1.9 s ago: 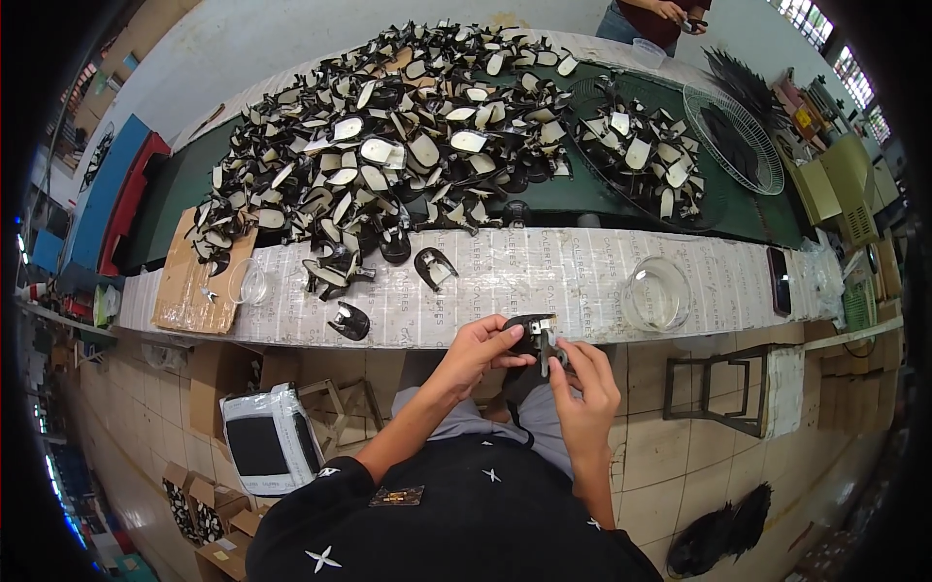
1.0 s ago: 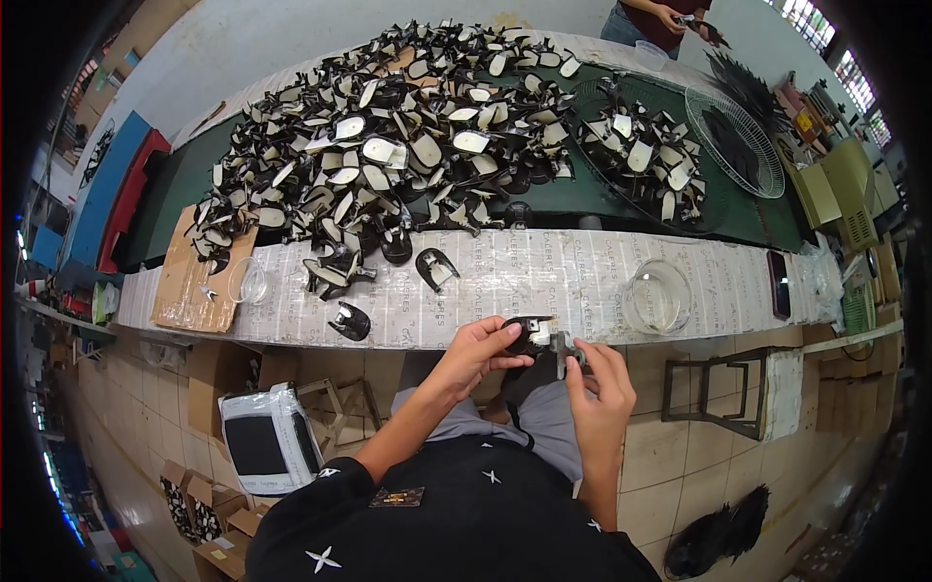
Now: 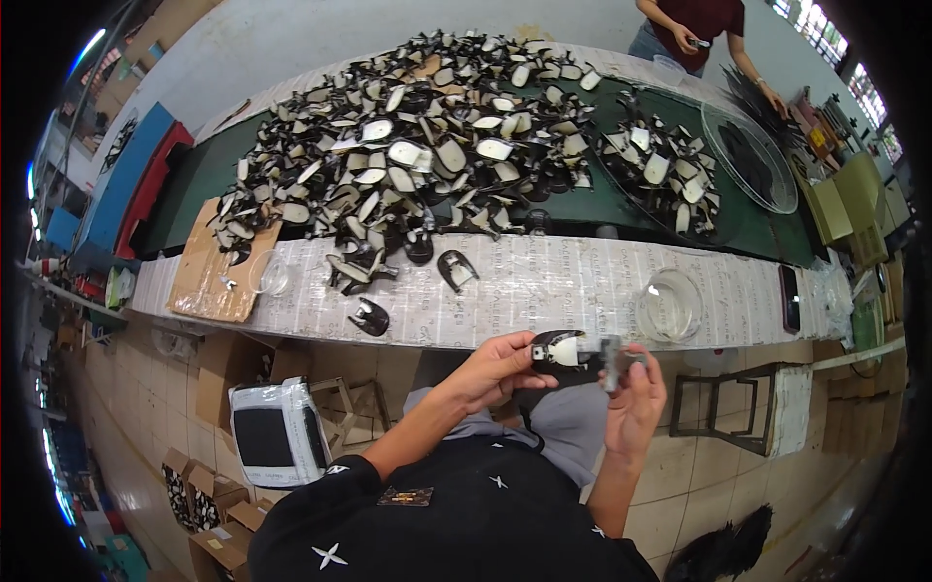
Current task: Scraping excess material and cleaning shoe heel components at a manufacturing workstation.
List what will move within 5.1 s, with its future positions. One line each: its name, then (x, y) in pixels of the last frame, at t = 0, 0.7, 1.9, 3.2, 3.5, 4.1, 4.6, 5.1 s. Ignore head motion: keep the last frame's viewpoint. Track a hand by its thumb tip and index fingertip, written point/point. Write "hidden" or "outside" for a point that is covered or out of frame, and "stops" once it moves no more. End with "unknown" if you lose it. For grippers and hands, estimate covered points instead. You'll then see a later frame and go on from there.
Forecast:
grey metal scraper tool: (615, 362) (610, 381) (631, 406) (625, 411) (619, 406) (621, 406) (612, 400) (594, 397)
black and white shoe heel: (559, 351) (501, 372) hidden hidden hidden hidden hidden hidden
left hand: (531, 350)/(549, 348) (475, 360)/(518, 353) unknown
right hand: (637, 366)/(632, 346) (631, 386)/(632, 369) (648, 414)/(646, 400) (643, 417)/(642, 403) (639, 411)/(638, 398) (638, 412)/(637, 398) (630, 405)/(629, 392) (608, 406)/(610, 389)

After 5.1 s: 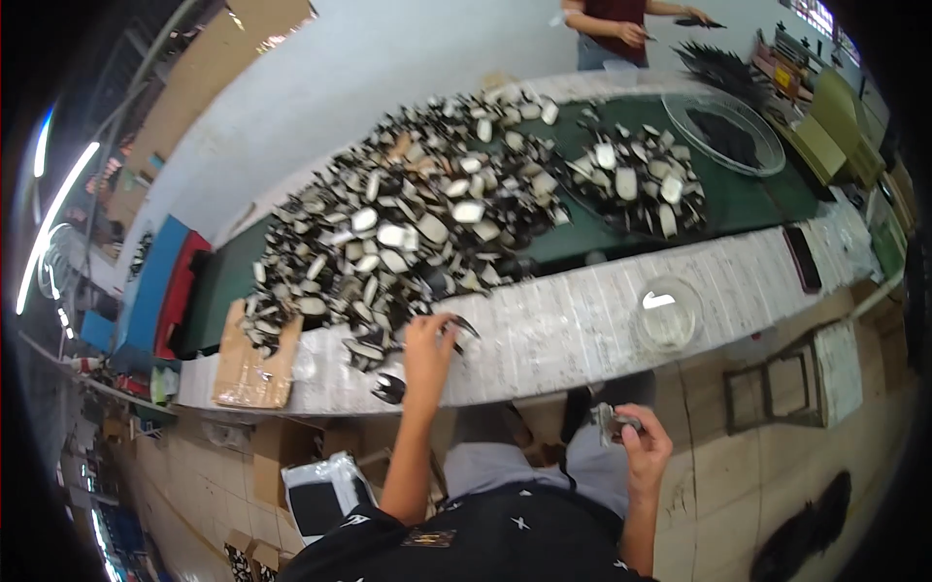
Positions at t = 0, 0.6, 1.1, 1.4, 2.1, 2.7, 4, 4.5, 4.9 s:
grey metal scraper tool: (609, 423) (618, 416) (599, 421) (608, 419) (566, 403) (580, 410) (599, 385) (587, 397) (581, 393)
black and white shoe heel: (456, 330) (476, 344) (523, 379) (547, 381) (547, 388) (557, 389) stops
left hand: (456, 330)/(451, 317) (476, 345)/(460, 337) (510, 372)/(520, 366) (526, 377)/(538, 361) (539, 400)/(541, 372) (545, 401)/(549, 374) stops
right hand: (625, 429)/(624, 412) (631, 421)/(633, 405) (616, 425)/(616, 410) (624, 418)/(622, 401) (576, 417)/(580, 396) (599, 414)/(596, 394) (609, 396)/(611, 376) (600, 404)/(602, 382) (593, 400)/(594, 379)

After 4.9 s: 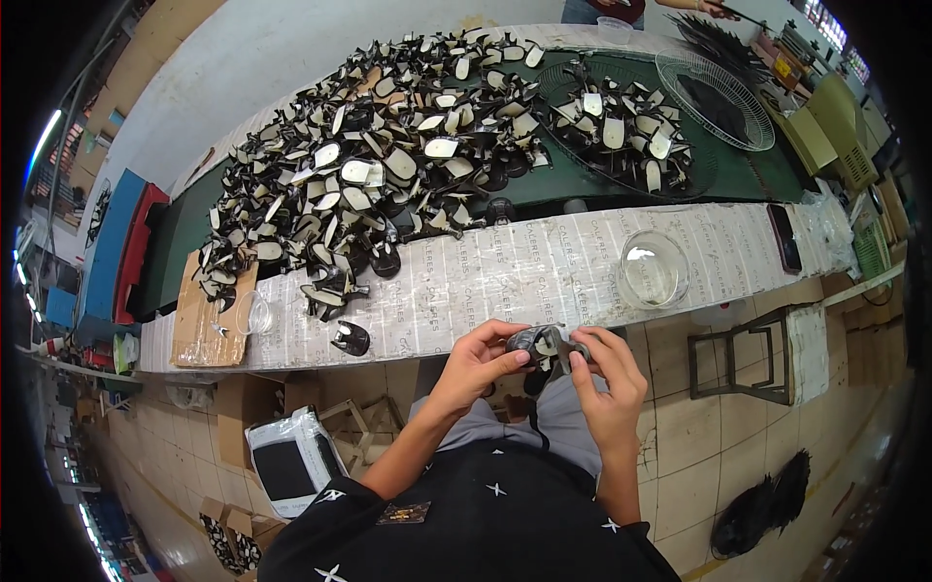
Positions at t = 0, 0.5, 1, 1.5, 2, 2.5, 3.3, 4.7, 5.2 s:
grey metal scraper tool: (564, 348) (569, 350) (568, 349) (562, 351) (557, 355) (626, 368) (582, 370) (591, 366) (591, 366)
black and white shoe heel: (536, 345) (532, 337) (528, 333) (527, 336) (531, 343) (540, 347) (611, 304) hidden hidden
black and white shoe heel: (349, 339) (349, 339) (349, 339) (349, 339) (349, 339) (349, 339) (349, 339) (360, 337) (425, 346)
left hand: (526, 355)/(528, 330) (513, 337)/(520, 323) (512, 336)/(517, 325) (508, 335)/(514, 326) (515, 344)/(522, 332) (512, 352)/(525, 333) (577, 301)/(602, 267) (356, 337)/(363, 334) (412, 350)/(431, 338)
right hand: (575, 355)/(578, 333) (580, 357)/(586, 334) (579, 358)/(584, 335) (572, 360)/(577, 337) (572, 362)/(577, 339) (651, 368)/(643, 345) (599, 368)/(593, 355) (607, 369)/(603, 356) (606, 368)/(601, 355)

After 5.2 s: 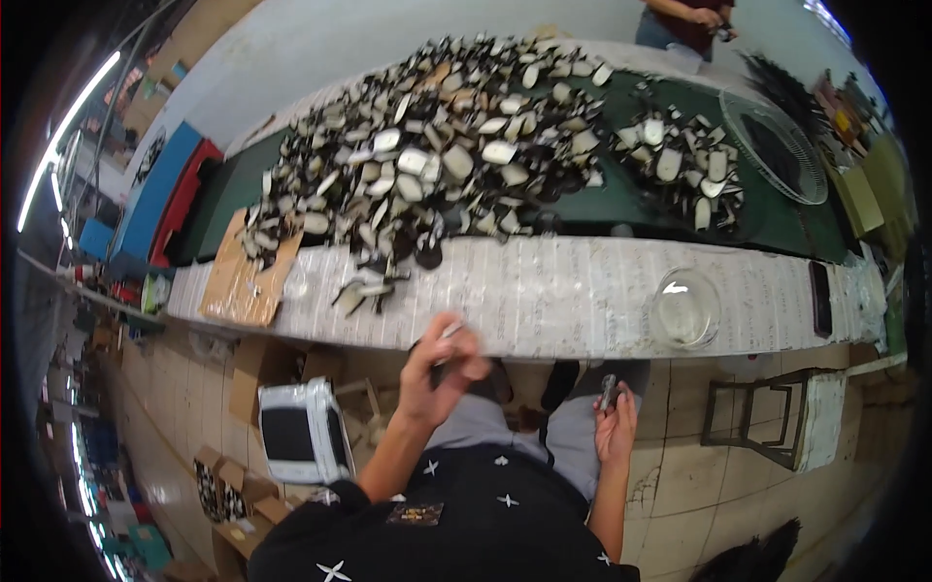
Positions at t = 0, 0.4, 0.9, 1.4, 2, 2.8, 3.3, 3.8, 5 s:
grey metal scraper tool: (609, 393) hidden hidden hidden (604, 394) (604, 395) (608, 389) (594, 380) (607, 386)
black and white shoe heel: (450, 342) (558, 521) (483, 513) (506, 393) (466, 415) (491, 401) (568, 352) (577, 361) (587, 376)
left hand: (437, 344)/(458, 335) outside (449, 546)/outside (511, 373)/(642, 381) (409, 387)/(497, 410) (477, 412)/(499, 370) (550, 361)/(562, 350) (567, 368)/(576, 359) (572, 380)/(583, 372)
right hand: (624, 397)/(621, 383) (629, 397)/(628, 385) (630, 395)/(626, 381) (624, 391)/(619, 377) (621, 398)/(618, 384) (620, 399)/(617, 386) (621, 404)/(629, 383) (596, 396)/(604, 376) (609, 401)/(616, 381)

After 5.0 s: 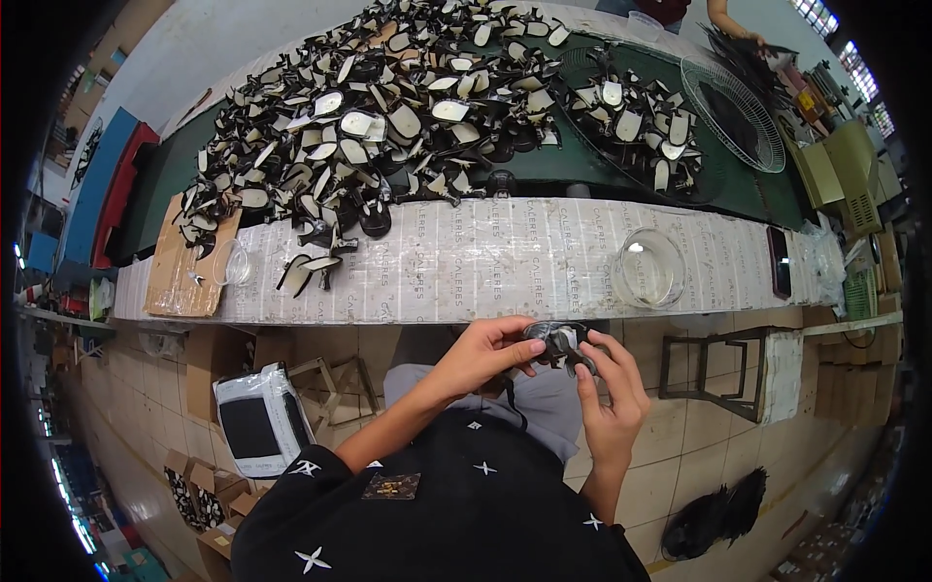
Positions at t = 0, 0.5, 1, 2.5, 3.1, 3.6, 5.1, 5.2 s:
grey metal scraper tool: (578, 351) (595, 339) (583, 349) (582, 353) (601, 347) (563, 347) (640, 370) (624, 363)
black and white shoe heel: (555, 340) (553, 338) (552, 338) (545, 333) (542, 334) (544, 333) (575, 318) (574, 318)
left hand: (541, 346)/(549, 337) (537, 341)/(545, 335) (536, 338)/(546, 335) (528, 329)/(540, 331) (527, 327)/(540, 332) (531, 332)/(541, 333) (556, 327)/(559, 320) (558, 325)/(558, 321)
right hand: (582, 366)/(588, 345) (601, 358)/(609, 339) (595, 359)/(602, 339) (588, 364)/(598, 345) (601, 361)/(612, 342) (580, 352)/(583, 333) (657, 386)/(665, 363) (638, 378)/(651, 357)

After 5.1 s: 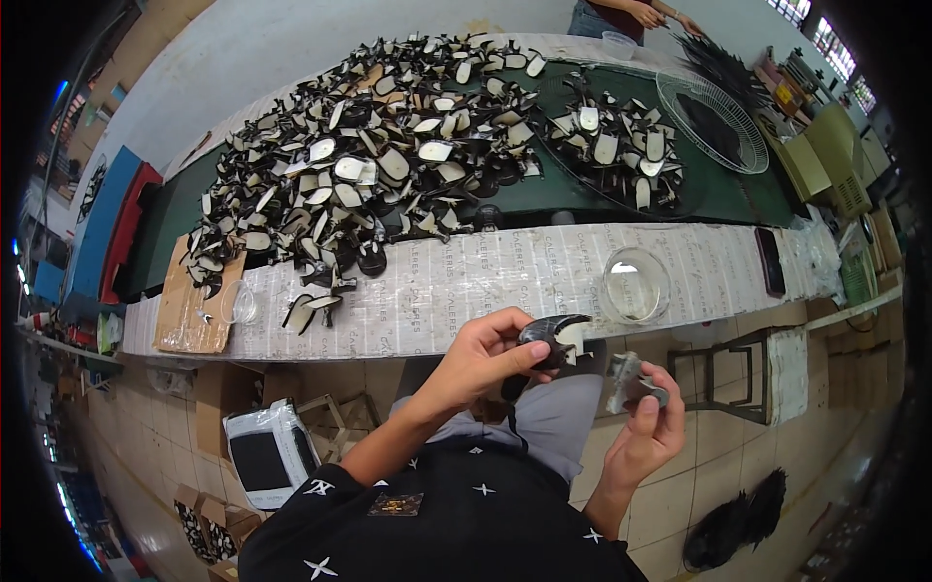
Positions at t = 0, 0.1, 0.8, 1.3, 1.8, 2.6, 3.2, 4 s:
grey metal scraper tool: (628, 383) (611, 378) (621, 364) (550, 312) (531, 281) (500, 286) (496, 281) (506, 278)
black and white shoe heel: (558, 339) (558, 339) (560, 347) (501, 380) (444, 345) (393, 165) hidden hidden
left hand: (540, 348)/(544, 342) (542, 347)/(543, 344) (538, 338)/(547, 343) (488, 392)/(549, 348) (436, 350)/(484, 311) (408, 180)/(386, 153) (391, 227)/(379, 203) (403, 214)/(398, 210)
right hand: (646, 397)/(653, 374) (625, 391)/(637, 369) (629, 378)/(642, 358) (568, 316)/(570, 297) (548, 279)/(543, 267) (513, 285)/(510, 270) (504, 280)/(501, 264) (519, 277)/(517, 265)

